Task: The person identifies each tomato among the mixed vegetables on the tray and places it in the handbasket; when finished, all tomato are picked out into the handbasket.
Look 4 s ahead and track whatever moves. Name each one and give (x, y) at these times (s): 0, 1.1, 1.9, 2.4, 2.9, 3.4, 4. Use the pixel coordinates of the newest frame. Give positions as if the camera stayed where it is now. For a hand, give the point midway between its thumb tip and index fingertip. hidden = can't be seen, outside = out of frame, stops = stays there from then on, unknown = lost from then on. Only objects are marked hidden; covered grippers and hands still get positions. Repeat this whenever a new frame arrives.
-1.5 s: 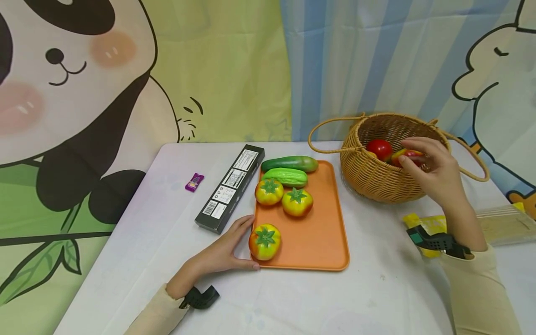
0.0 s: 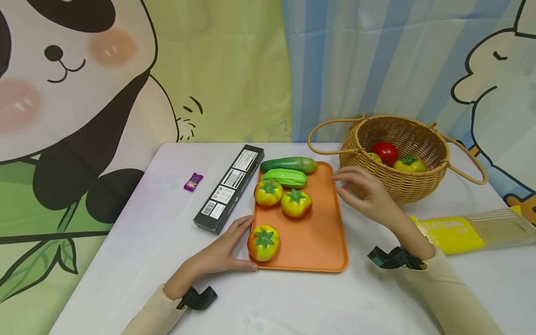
yellow-red tomato with green stem: (296, 203) (296, 203) (297, 205) (299, 212) (302, 212) (303, 211) (306, 206)
right hand: (336, 188) (296, 210) (296, 213) (296, 216) (296, 215) (297, 213) (301, 209)

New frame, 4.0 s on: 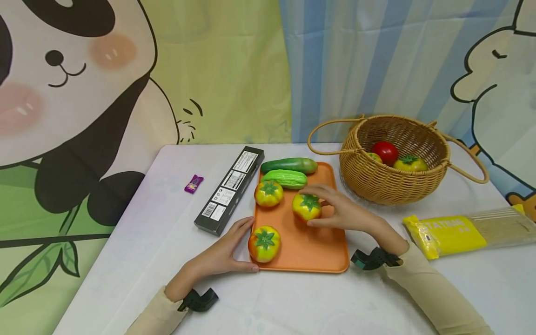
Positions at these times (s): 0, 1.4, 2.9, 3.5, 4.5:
yellow-red tomato with green stem: (307, 207) (333, 179) (379, 153) (394, 146) (392, 153)
right hand: (302, 209) (332, 182) (379, 155) (393, 144) (395, 146)

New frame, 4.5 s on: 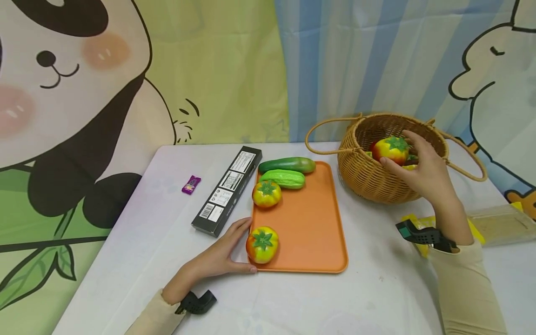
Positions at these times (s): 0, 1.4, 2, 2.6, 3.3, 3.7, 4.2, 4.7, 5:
right hand: (394, 145) (387, 149) (374, 156) (343, 173) (300, 207) (281, 228) (263, 243) (260, 255) (264, 251)

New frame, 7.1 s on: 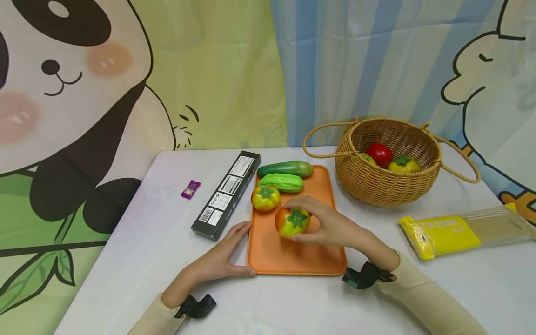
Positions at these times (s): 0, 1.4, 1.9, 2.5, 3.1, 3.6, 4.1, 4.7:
yellow-red tomato with green stem: (292, 221) (327, 184) (340, 173) (362, 159) (381, 152) (389, 151) (389, 155) hidden
right hand: (286, 224) (325, 186) (339, 174) (361, 160) (378, 150) (386, 148) stops

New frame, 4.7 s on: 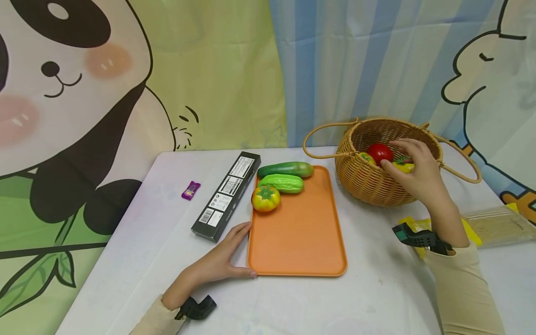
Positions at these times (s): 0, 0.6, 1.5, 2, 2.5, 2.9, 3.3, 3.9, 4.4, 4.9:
yellow-red tomato with green stem: (265, 198) (265, 198) (265, 198) (265, 198) (265, 198) (265, 198) (265, 198) (265, 199) (264, 205) (263, 213)
right hand: (386, 153) (378, 155) (354, 166) (325, 184) (303, 197) (289, 200) (277, 198) (269, 199) (267, 206) (262, 212)

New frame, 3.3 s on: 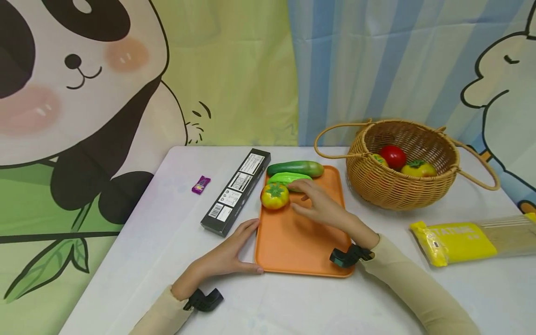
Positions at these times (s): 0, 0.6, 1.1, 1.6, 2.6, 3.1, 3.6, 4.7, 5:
yellow-red tomato with green stem: (275, 195) (274, 196) (273, 203) (272, 211) (280, 216) (283, 214) (289, 203) (307, 184) (315, 177)
right hand: (287, 196) (278, 197) (276, 204) (270, 210) (275, 216) (278, 213) (285, 202) (304, 183) (313, 175)

